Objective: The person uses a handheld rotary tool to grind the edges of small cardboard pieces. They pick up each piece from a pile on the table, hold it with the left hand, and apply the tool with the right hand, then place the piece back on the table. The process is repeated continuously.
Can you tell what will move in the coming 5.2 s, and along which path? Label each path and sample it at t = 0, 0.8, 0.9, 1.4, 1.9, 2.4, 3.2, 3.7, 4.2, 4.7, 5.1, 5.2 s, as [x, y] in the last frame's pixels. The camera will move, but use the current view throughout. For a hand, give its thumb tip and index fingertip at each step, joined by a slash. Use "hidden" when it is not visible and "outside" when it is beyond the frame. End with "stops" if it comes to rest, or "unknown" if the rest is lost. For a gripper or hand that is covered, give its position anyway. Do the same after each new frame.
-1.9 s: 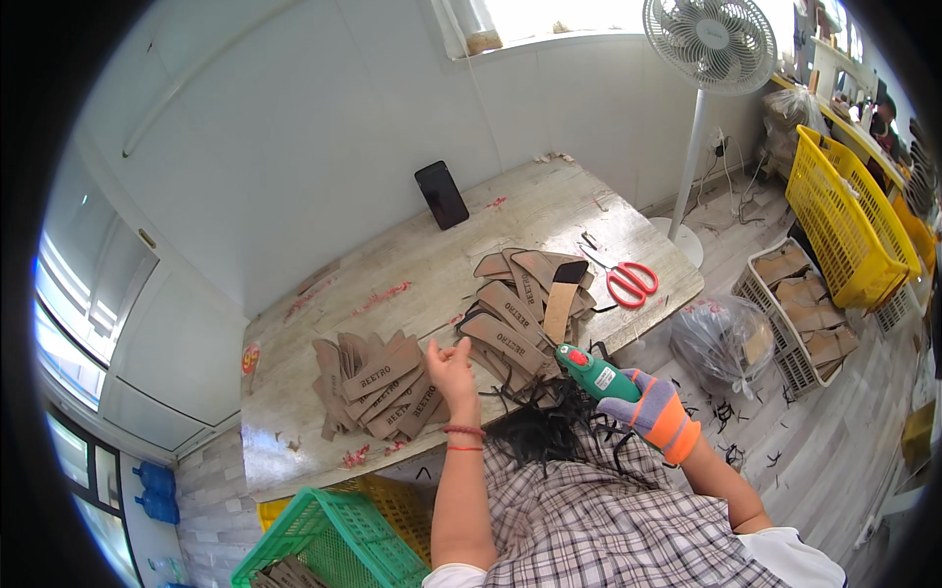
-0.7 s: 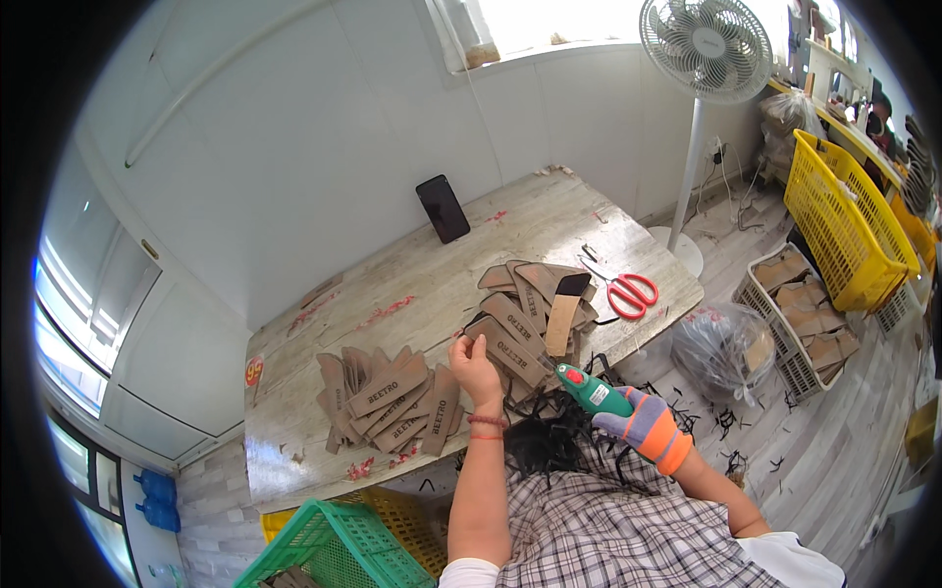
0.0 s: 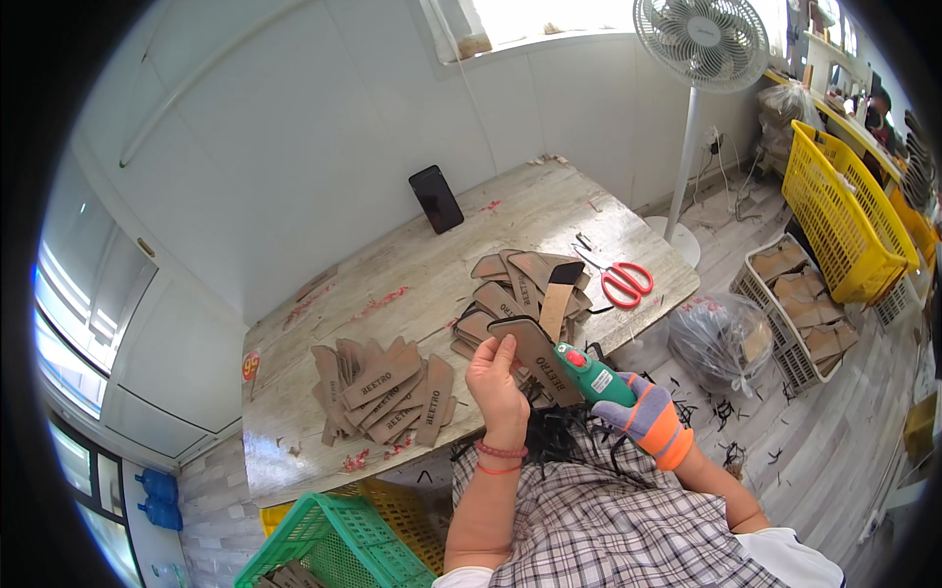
brown printed cardboard piece: [539, 362] [530, 363] [529, 362] [541, 371] [431, 304] [474, 352] [477, 345] [372, 372] stops
brown printed cardboard piece: hidden hidden hidden hidden [495, 335] [495, 335] [498, 341] [499, 343] [496, 351] [533, 363] [543, 375] [535, 374]
left hand: [506, 337]/[508, 339] [516, 337]/[522, 335] [517, 338]/[523, 337] [538, 355]/[540, 353] [452, 344]/[457, 346] [510, 353]/[513, 351] [511, 362]/[513, 359] [486, 339]/[458, 320] [464, 332]/[458, 333] [503, 340]/[502, 343] [518, 347]/[518, 346] [515, 347]/[515, 344]

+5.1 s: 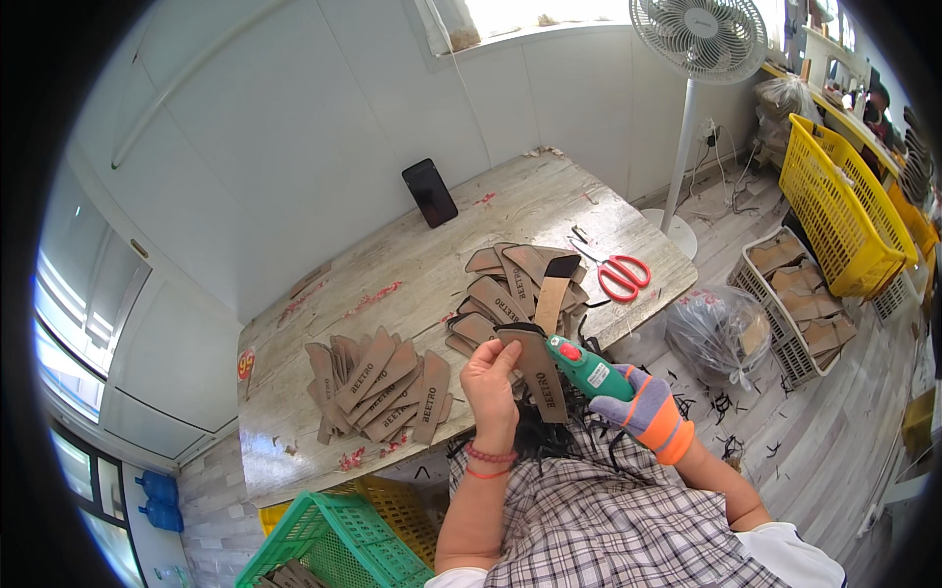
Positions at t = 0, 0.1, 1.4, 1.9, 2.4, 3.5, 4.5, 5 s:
brown printed cardboard piece: [539, 372] [531, 371] [454, 309] [468, 353] [469, 348] [391, 375] stops
brown printed cardboard piece: hidden hidden [495, 345] hidden hidden [498, 344] [530, 359] [532, 358]
left hand: [513, 342]/[513, 341] [510, 342]/[510, 339] [445, 351]/[449, 350] [507, 356]/[511, 353] [515, 359]/[520, 359] [484, 335]/[459, 320] [496, 332]/[494, 332] [497, 332]/[494, 337]

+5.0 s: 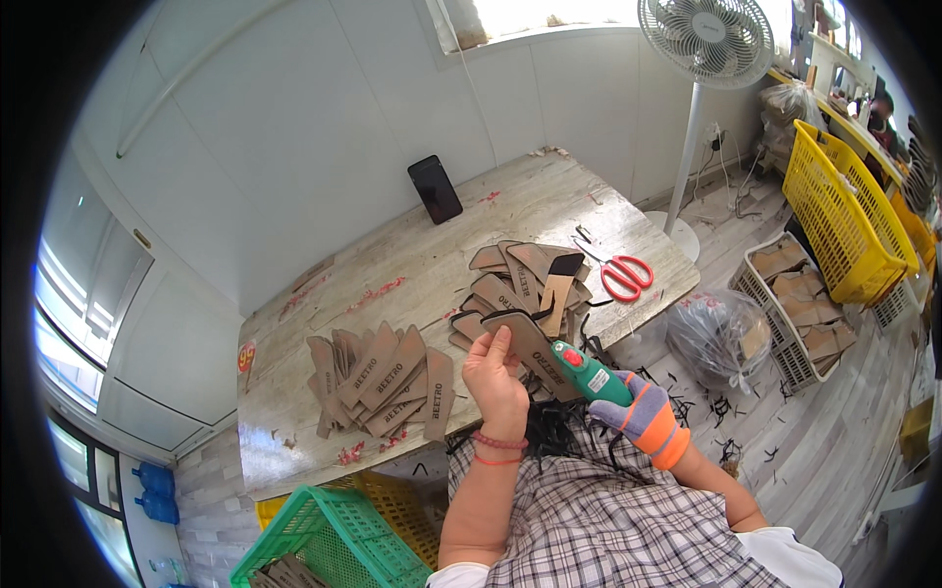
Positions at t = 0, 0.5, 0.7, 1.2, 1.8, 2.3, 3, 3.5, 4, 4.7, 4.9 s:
brown printed cardboard piece: [534, 356] [549, 365] [540, 368] [529, 366] [511, 343] [490, 344] [476, 347] [483, 332] [488, 338] [391, 367] [391, 367]
left hand: [500, 329]/[497, 333] [522, 337]/[523, 337] [521, 335]/[522, 332] [526, 341]/[530, 336] [498, 326]/[496, 328] [498, 348]/[504, 350] [518, 355]/[523, 351] [516, 365]/[522, 366] [525, 372]/[529, 371] [483, 332]/[456, 323] [481, 331]/[457, 316]

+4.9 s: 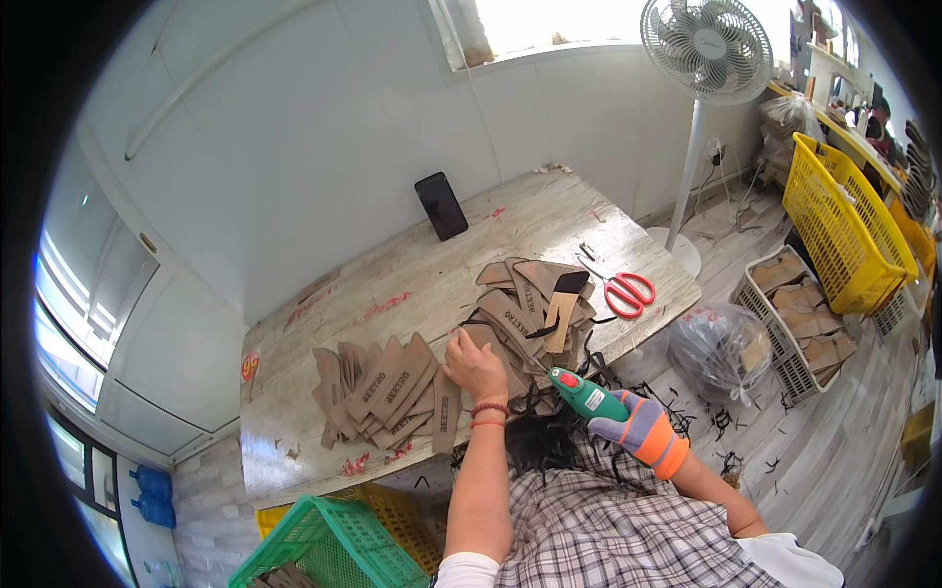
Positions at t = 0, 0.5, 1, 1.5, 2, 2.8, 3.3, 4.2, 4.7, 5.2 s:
green handheld power tool: [587, 397] [580, 387] [589, 383] [593, 379] [590, 385] [603, 377] [595, 394] [597, 391] [601, 394] [589, 376]
brown printed cardboard piece: [500, 362] [500, 357] [536, 368] [548, 382] [525, 360] [470, 341] [483, 363] [384, 379] stops
brown printed cardboard piece: [511, 320] [511, 320] [511, 320] [511, 320] [511, 320] [511, 320] [511, 320] [511, 320] [512, 319] [515, 352]
left hand: [486, 346]/[463, 331] [471, 336]/[474, 340] [506, 344]/[505, 348] [523, 355]/[524, 355] [507, 350]/[508, 344] [440, 332]/[440, 332] [515, 366]/[514, 363] [462, 328]/[443, 325] [506, 308]/[475, 292] [484, 325]/[478, 327]
right hand: [591, 427]/[602, 405] [581, 418]/[595, 392] [589, 415]/[599, 393] [594, 411]/[605, 388] [592, 420]/[601, 394] [605, 408]/[614, 386] [596, 426]/[606, 399] [601, 422]/[610, 400] [605, 421]/[613, 401] [589, 409]/[601, 385]

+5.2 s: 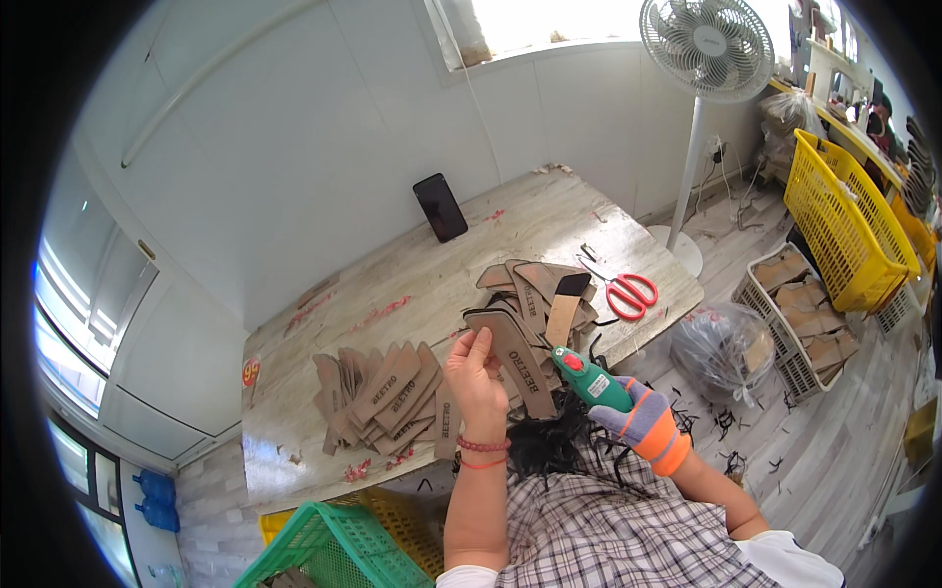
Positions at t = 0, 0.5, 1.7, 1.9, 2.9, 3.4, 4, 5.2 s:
green handheld power tool: [592, 381] [598, 386] [599, 383] [603, 379] [590, 398] [592, 401] [594, 392] [591, 388]
brown printed cardboard piece: [517, 360] [546, 376] [543, 384] [541, 369] [485, 366] [489, 346] [447, 353] [377, 384]
left hand: [485, 330]/[480, 331] [514, 349]/[511, 351] [535, 363]/[537, 358] [525, 349]/[525, 348] [521, 368]/[523, 365] [526, 369]/[530, 369] [484, 363]/[487, 358] [505, 345]/[503, 347]
right hand: [592, 414]/[605, 389] [596, 419]/[608, 396] [601, 419]/[611, 391] [606, 413]/[614, 388] [592, 430]/[605, 405] [595, 437]/[608, 403] [596, 425]/[606, 399] [591, 420]/[604, 399]

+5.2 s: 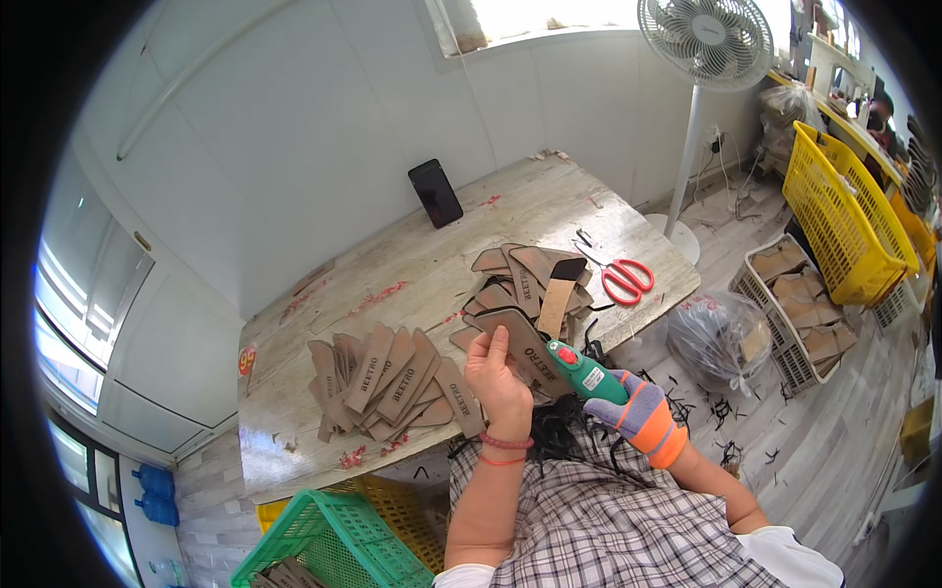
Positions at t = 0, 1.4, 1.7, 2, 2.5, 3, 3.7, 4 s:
brown printed cardboard piece: [530, 354] [534, 363] [536, 365] [531, 349] [473, 356] [461, 350] [466, 342] [480, 342]
left hand: [499, 329]/[497, 331] [526, 347]/[527, 343] [527, 350]/[528, 348] [511, 326]/[508, 327] [489, 355]/[491, 354] [506, 353]/[512, 353] [508, 362]/[515, 361] [517, 369]/[521, 368]
right hand: [586, 406]/[599, 384] [597, 405]/[605, 379] [600, 404]/[606, 380] [601, 399]/[607, 375] [591, 411]/[603, 386] [586, 417]/[599, 392] [586, 425]/[598, 390] [585, 424]/[596, 390]

